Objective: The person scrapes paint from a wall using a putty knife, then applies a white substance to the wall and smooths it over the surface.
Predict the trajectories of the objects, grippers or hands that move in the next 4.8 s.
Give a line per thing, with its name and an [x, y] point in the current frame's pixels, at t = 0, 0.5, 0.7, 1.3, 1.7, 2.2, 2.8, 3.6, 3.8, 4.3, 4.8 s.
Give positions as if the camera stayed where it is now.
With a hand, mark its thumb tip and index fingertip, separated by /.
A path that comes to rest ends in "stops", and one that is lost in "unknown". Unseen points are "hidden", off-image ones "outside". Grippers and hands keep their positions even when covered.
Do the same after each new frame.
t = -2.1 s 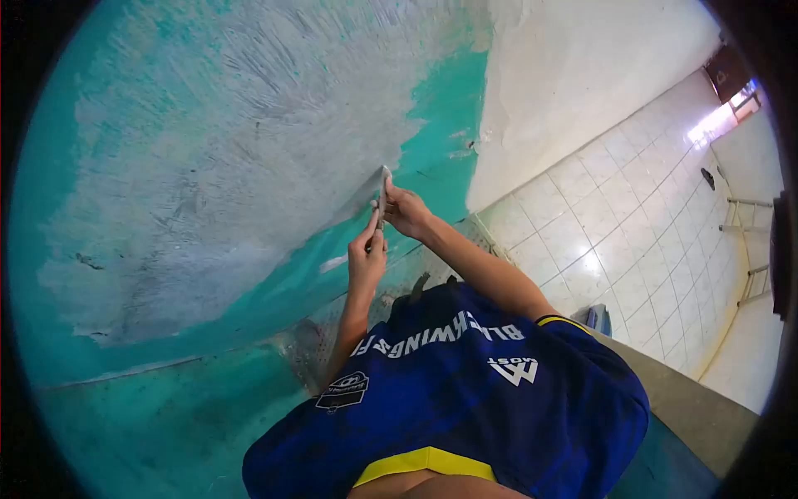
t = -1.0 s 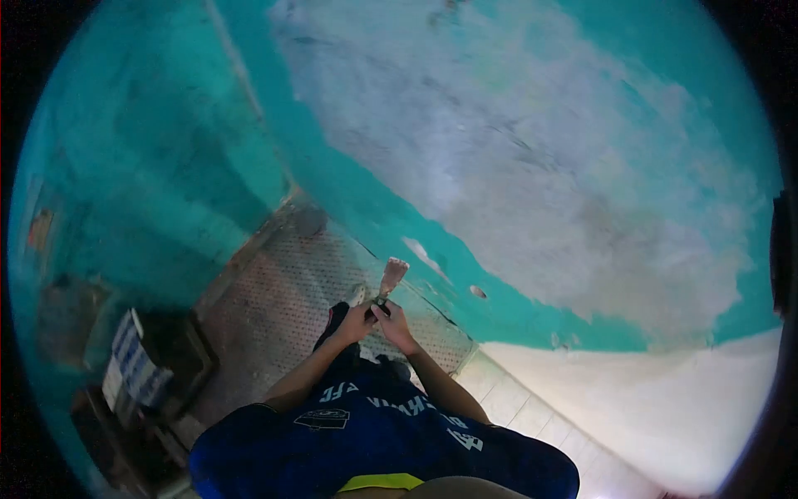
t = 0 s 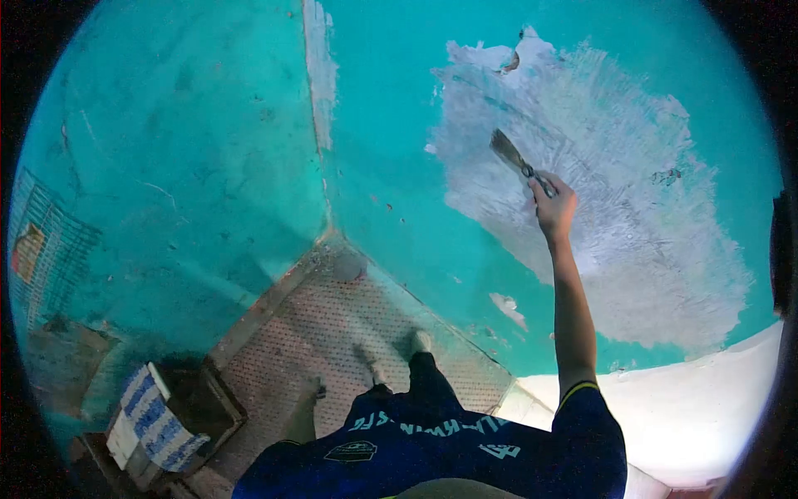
metal putty knife with black handle: [519, 163] [460, 109] [450, 102] [432, 83] [451, 88] [467, 78] [494, 27] [522, 51] [503, 49] [490, 57] [493, 61]
left hand: [319, 374]/[320, 376] [303, 390]/[307, 394] [284, 378]/[283, 383] [127, 214]/[103, 214] [120, 166]/[102, 161] [120, 167]/[103, 161] [90, 124]/[78, 112] [123, 106]/[119, 89] unknown
right hand: [532, 180]/[536, 174] [470, 123]/[475, 113] [461, 116]/[467, 109] [444, 98]/[454, 91] [459, 105]/[469, 98] [474, 92]/[488, 88] [518, 28]/[529, 29] [542, 59]/[552, 58] [522, 55]/[532, 52] [508, 66]/[515, 62] [508, 65]/[519, 63]

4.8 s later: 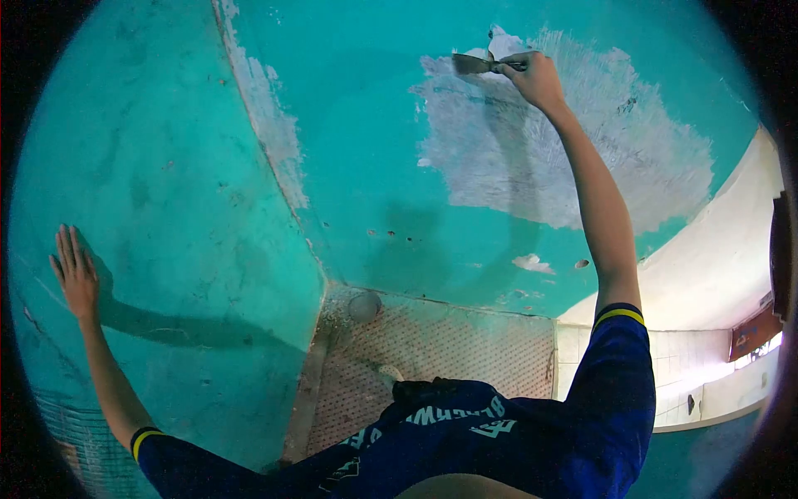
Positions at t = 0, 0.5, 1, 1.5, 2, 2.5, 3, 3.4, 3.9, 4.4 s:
metal putty knife with black handle: [484, 66] [482, 67] [478, 70] [471, 69] [470, 68] [471, 68] [509, 63] [463, 105] [464, 135] [465, 154]
right hand: [501, 67]/[504, 62] [502, 68]/[507, 64] [500, 73]/[504, 69] [493, 68]/[497, 66] [491, 65]/[497, 63] [494, 66]/[501, 65] [530, 64]/[535, 65] [478, 103]/[484, 98] [477, 144]/[488, 147] [473, 170]/[482, 179]

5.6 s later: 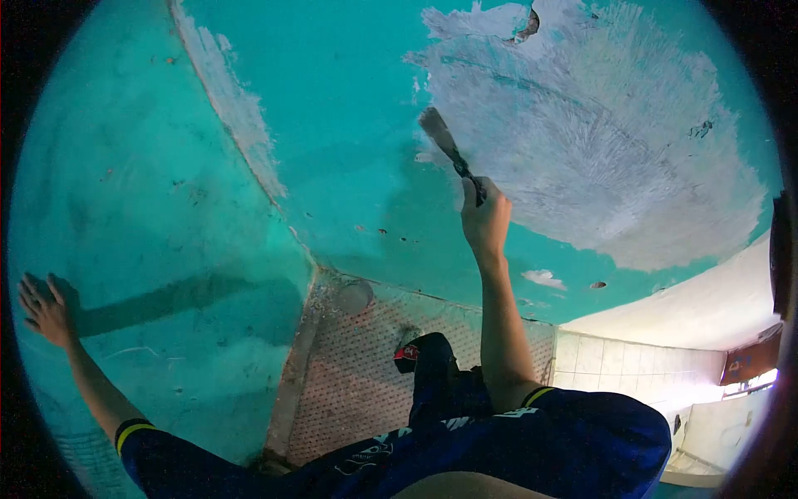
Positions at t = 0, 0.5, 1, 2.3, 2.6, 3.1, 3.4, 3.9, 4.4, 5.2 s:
metal putty knife with black handle: [451, 152] [445, 151] [462, 159] [497, 172] [495, 169] [481, 159] [457, 155] [459, 149] [469, 127] [457, 234]
right hand: [468, 180]/[471, 187] [462, 177]/[469, 190] [478, 185]/[484, 197] [511, 191]/[521, 201] [510, 188]/[523, 199] [498, 179]/[508, 189] [474, 176]/[480, 189] [475, 172]/[478, 174] [492, 151]/[494, 155] [476, 257]/[480, 266]

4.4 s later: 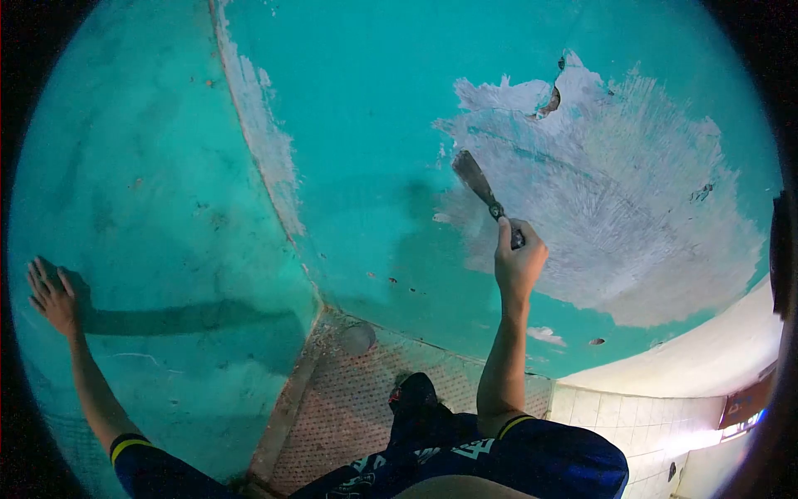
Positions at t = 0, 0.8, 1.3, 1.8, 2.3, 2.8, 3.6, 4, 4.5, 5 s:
metal putty knife with black handle: [487, 197] [467, 292] [512, 445] [492, 467] [516, 470] [499, 480] [512, 400] [526, 364] [538, 346] [539, 349]
left hand: [56, 265]/[37, 257] [58, 268]/[38, 258] [334, 394]/[328, 397] [404, 457]/[389, 455] [424, 463]/[412, 471] [416, 465]/[402, 465] [489, 420]/[488, 416] [520, 375]/[522, 371] [530, 349]/[526, 347] [533, 354]/[537, 351]
right hand: [506, 221]/[508, 224] [482, 315]/[485, 323] [497, 462]/[501, 471] [480, 482]/[490, 481] [525, 497]/[524, 496] outside [516, 410]/[508, 415] [523, 373]/[511, 373] [536, 348]/[551, 352] [540, 344]/[552, 343]

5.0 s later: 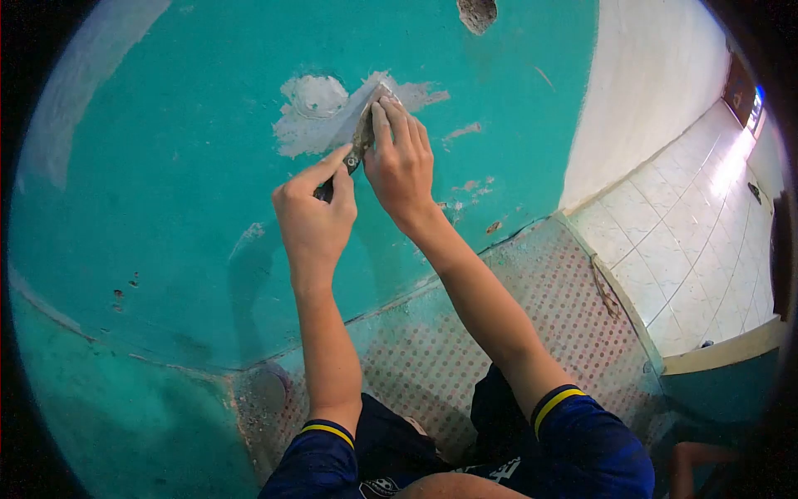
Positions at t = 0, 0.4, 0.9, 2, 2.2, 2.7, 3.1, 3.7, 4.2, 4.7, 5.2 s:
metal putty knife with black handle: [360, 141] [355, 151] [351, 172] [358, 165] [360, 163] [359, 161] [357, 158] [361, 157] [358, 160] [353, 144] [353, 145]
left hand: [342, 164]/[346, 148] [342, 161]/[341, 147] [352, 177]/[349, 148] [357, 177]/[354, 152] [358, 173]/[357, 143] [354, 172]/[354, 144] [352, 173]/[352, 146] [356, 168]/[354, 142] [354, 171]/[353, 145] [342, 166]/[336, 148] [341, 170]/[337, 152]
right hand: [371, 138]/[378, 103] [372, 133]/[379, 102] [378, 129]/[387, 94] [379, 128]/[389, 102] [378, 125]/[388, 98] [378, 121]/[389, 95] [379, 123]/[387, 97] [380, 120]/[387, 99] [378, 120]/[387, 93] [374, 141]/[384, 100] [376, 145]/[390, 103]

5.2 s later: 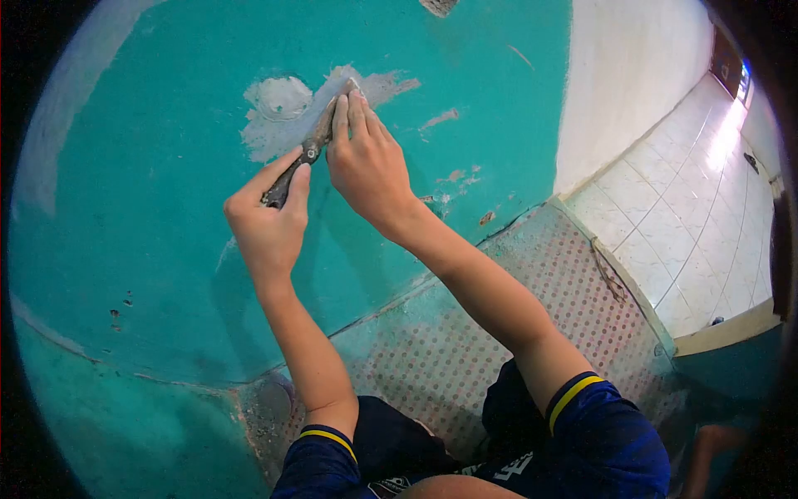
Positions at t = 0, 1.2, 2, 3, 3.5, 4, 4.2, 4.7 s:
metal putty knife with black handle: [318, 142] [272, 152] [330, 138] [339, 134] [275, 151] [244, 164] [254, 160] [289, 163]
left hand: [306, 168]/[301, 150] [248, 174]/[241, 173] [318, 154]/[310, 152] [335, 148]/[324, 146] [254, 165]/[241, 174] [222, 176]/[204, 189] [228, 172]/[210, 188] [272, 179]/[249, 203]
right hand: [344, 140]/[353, 96] [305, 182]/[315, 124] [334, 160]/[357, 104] [316, 160]/[369, 98] [332, 220]/[324, 185] [439, 284]/[433, 278] [443, 281]/[438, 276] [436, 287]/[430, 282]

